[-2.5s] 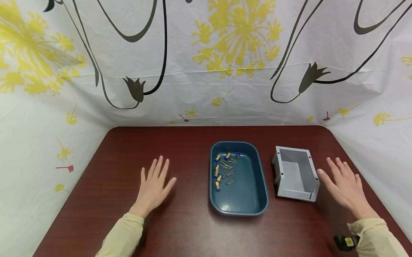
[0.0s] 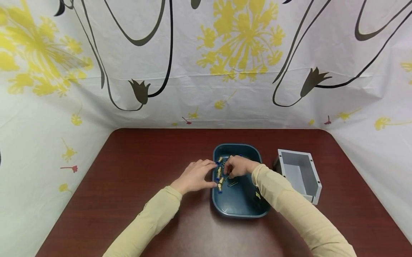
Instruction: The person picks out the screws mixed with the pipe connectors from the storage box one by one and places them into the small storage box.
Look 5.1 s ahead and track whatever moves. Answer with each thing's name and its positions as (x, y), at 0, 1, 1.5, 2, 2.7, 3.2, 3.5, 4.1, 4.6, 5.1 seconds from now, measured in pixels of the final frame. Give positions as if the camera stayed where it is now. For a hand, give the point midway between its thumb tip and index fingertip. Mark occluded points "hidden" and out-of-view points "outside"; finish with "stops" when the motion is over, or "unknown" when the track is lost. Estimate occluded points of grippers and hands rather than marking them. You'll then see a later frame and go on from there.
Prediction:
metal screw: hidden hidden (226, 175) (228, 169) (232, 162) (244, 158) (254, 157) (273, 155) (288, 153) (295, 155)
right hand: (231, 176) (230, 177) (231, 175) (232, 168) (238, 162) (248, 158) (257, 156) (275, 154) (291, 153) (298, 155)

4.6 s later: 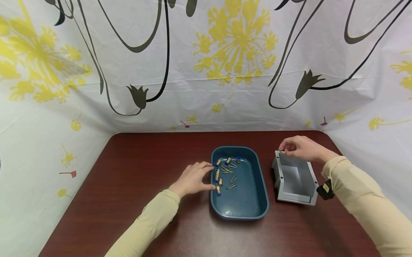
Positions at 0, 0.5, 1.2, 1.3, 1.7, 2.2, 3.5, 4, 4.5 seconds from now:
metal screw: (283, 153) (290, 155) (292, 157) (293, 163) (297, 189) stops
right hand: (287, 153) (294, 156) (297, 158) (296, 157) (288, 155) (262, 154) (231, 183) (230, 187) (231, 187)

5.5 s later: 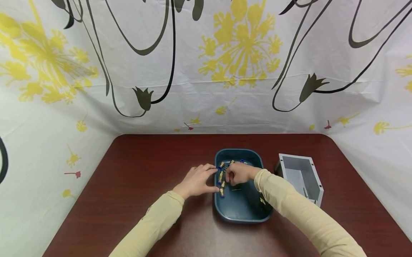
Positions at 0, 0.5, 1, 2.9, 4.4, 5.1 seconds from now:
metal screw: (229, 179) (232, 172) (245, 164) (294, 161) hidden (307, 193)
right hand: (234, 182) (238, 172) (250, 165) (298, 163) (239, 168) (238, 178)

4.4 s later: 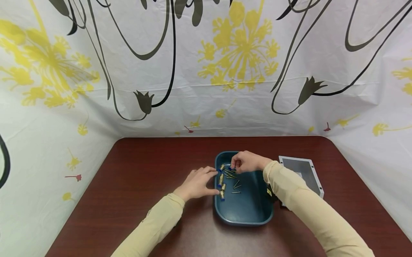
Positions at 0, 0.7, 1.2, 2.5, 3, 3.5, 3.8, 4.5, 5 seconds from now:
metal screw: (237, 183) hidden hidden (231, 178) (232, 171) (235, 165) (242, 161) (257, 157) (276, 158)
right hand: (239, 170) (238, 180) (239, 182) (235, 180) (236, 171) (239, 166) (245, 162) (261, 158) (281, 158)

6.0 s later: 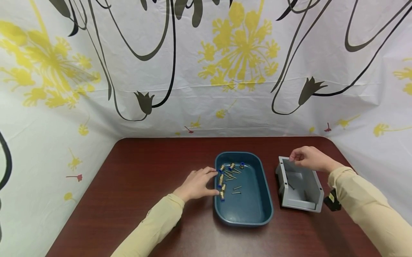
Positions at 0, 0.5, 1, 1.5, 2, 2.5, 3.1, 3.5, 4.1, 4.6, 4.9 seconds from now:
metal screw: (237, 188) (237, 188) (237, 188) (237, 188) hidden hidden hidden (231, 184) (234, 177) (239, 170) (246, 168)
right hand: (297, 163) (281, 160) (253, 162) (237, 174) (238, 184) (238, 187) (236, 187) (235, 186) (238, 177) (245, 172) (250, 170)

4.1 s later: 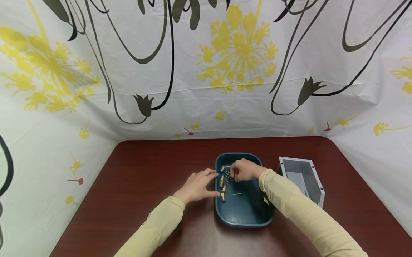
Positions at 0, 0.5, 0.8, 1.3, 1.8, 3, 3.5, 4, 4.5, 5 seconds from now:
metal screw: (234, 178) (239, 172) (245, 169) (259, 161) (275, 158) (291, 166) hidden hidden hidden hidden
right hand: (238, 178) (245, 174) (250, 171) (264, 163) (280, 160) (296, 167) (291, 165) (263, 163) (239, 174) (237, 186)

